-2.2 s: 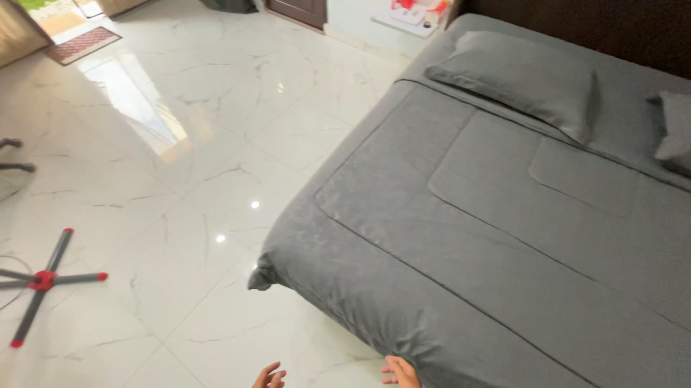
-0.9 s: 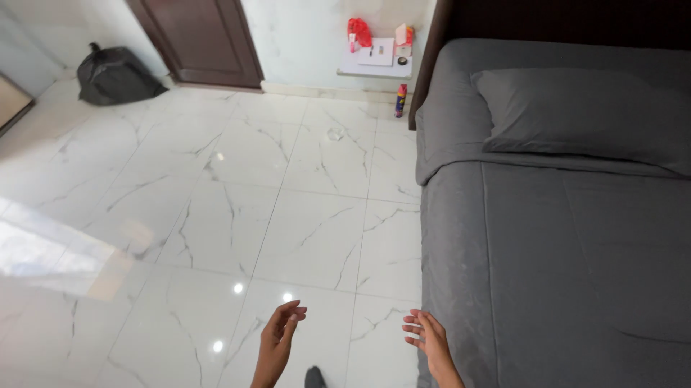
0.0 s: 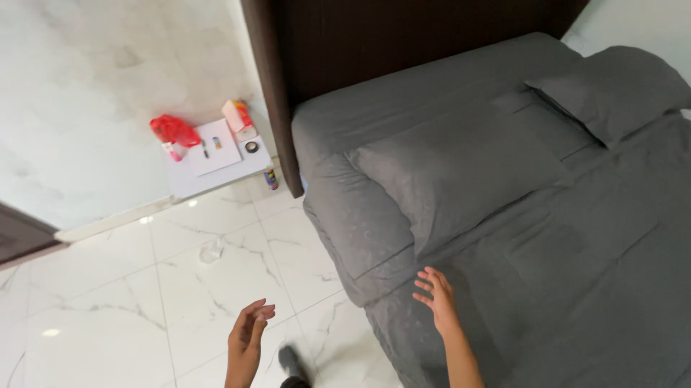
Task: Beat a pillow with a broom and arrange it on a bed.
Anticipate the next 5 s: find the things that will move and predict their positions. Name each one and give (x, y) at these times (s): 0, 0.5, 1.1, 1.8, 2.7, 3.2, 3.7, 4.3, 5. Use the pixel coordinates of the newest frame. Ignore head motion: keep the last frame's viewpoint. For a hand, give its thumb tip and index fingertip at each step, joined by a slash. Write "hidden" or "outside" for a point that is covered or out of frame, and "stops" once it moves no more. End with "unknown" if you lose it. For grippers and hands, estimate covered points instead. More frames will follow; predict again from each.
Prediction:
gray pillow: (459, 172) (459, 172) (442, 158) (404, 50) (340, 133) (338, 153) (330, 159) (336, 163) (335, 153)
left hand: (263, 314)/(267, 300) (333, 143)/(337, 137) (391, 140)/(378, 141) (331, 30)/(327, 24) (292, 111)/(280, 104) (331, 104)/(323, 94) (343, 78)/(331, 71) (340, 70)/(337, 80) (344, 84)/(340, 72)
right hand: (431, 274)/(423, 270) (457, 229)/(453, 240) (453, 196)/(463, 206) (418, 135)/(434, 138) (351, 181)/(361, 191) (383, 158)/(395, 167) (410, 149)/(409, 156) (428, 127)/(421, 138) (431, 115)/(435, 115)

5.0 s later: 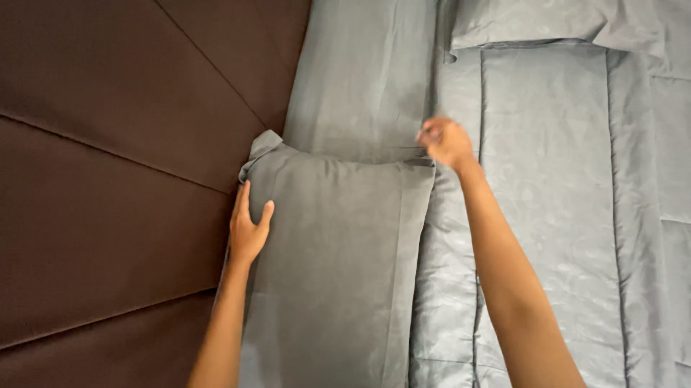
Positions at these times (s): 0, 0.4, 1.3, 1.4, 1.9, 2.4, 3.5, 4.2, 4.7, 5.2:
gray pillow: (329, 280) (331, 277) (334, 261) (347, 239) (108, 67) stops
left hand: (271, 203)/(245, 180) (276, 171)/(254, 153) (293, 293)/(270, 268) (281, 295)/(259, 273) (270, 329)/(253, 297) outside outside outside unknown
right hand: (420, 138)/(425, 132) (429, 138)/(421, 138) (393, 337)/(413, 310) (399, 340)/(417, 313) (406, 378)/(418, 353) outside outside outside unknown

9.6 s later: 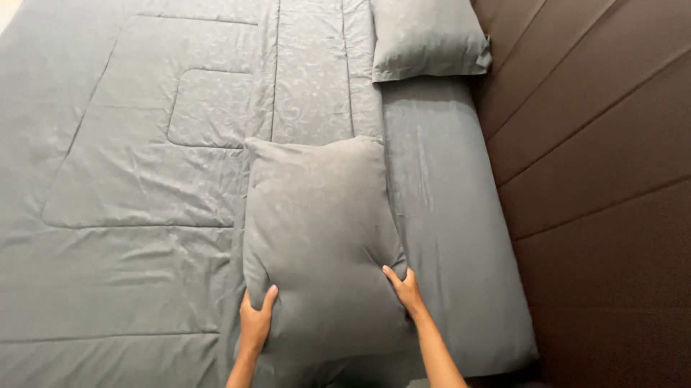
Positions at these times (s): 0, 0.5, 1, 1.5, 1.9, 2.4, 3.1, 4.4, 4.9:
gray pillow: (324, 248) (433, 182) (443, 212) (447, 208) (444, 208) (444, 202) (455, 192) hidden hidden
left hand: (274, 287)/(263, 277) (367, 246)/(356, 242) (396, 266)/(393, 268) (402, 212)/(382, 203) (403, 165)/(371, 165) (375, 168)/(374, 172) (373, 176)/(362, 168) outside/(210, 374) outside
right hand: (385, 267)/(391, 265) (517, 210)/(517, 209) (497, 240)/(515, 239) (492, 187)/(506, 178) (464, 152)/(479, 147) (461, 144)/(482, 132) (474, 163)/(483, 151) (289, 324)/(285, 323) (47, 367)/(52, 366)

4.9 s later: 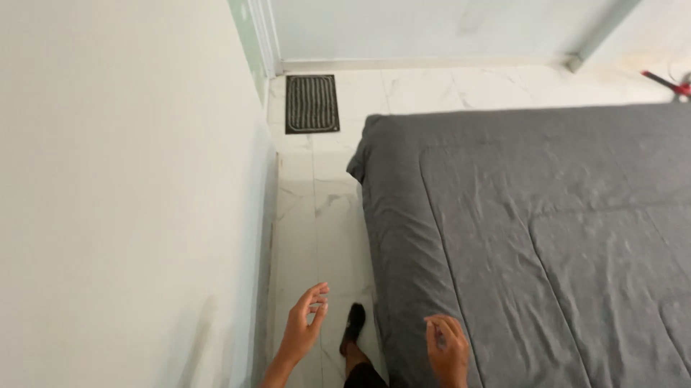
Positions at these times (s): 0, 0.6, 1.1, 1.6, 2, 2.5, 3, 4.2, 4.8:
black and gray striped doormat: (312, 103) (312, 103) (312, 103) (312, 103) (414, 40) (418, 42) (419, 103) (469, 148) (535, 149)
left hand: (326, 305)/(326, 285) (306, 184)/(303, 177) (324, 120)/(323, 120) (351, 117)/(345, 119) (390, 49)/(379, 49) (398, 42)/(394, 40) (399, 81)/(396, 84) (469, 108)/(466, 112) (548, 108)/(542, 111)
right hand: (432, 320)/(429, 320) (372, 145)/(369, 147) (382, 125)/(379, 129) (404, 115)/(403, 120) (444, 48)/(456, 47) (444, 43)/(447, 45) (450, 96)/(451, 100) (500, 154)/(496, 159) (560, 154)/(554, 159)

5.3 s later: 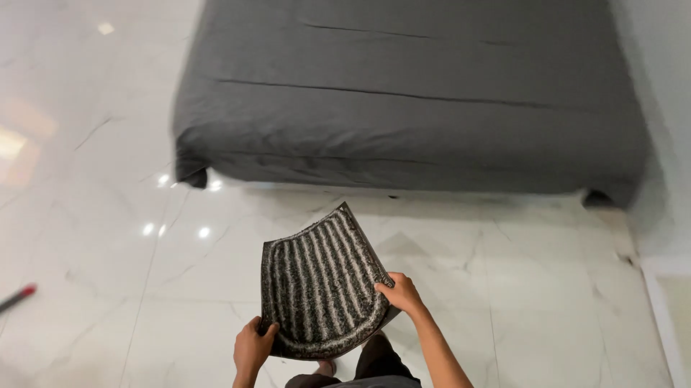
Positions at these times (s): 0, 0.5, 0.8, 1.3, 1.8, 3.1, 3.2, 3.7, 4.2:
black and gray striped doormat: (322, 286) (430, 344) outside (587, 373) (608, 294) (591, 323) (591, 323) hidden hidden
left hand: (276, 323)/(264, 324) (401, 311)/(391, 303) (488, 359)/(478, 345) (584, 343)/(567, 331) (589, 294)/(576, 294) (535, 318)/(522, 333) (518, 304)/(509, 320) (442, 269)/(449, 278) (330, 276)/(330, 275)
right hand: (376, 285)/(379, 283) outside outside outside (680, 319)/(686, 326) (583, 347)/(589, 363) (567, 339)/(572, 348) (496, 220)/(499, 226) (353, 163)/(364, 164)

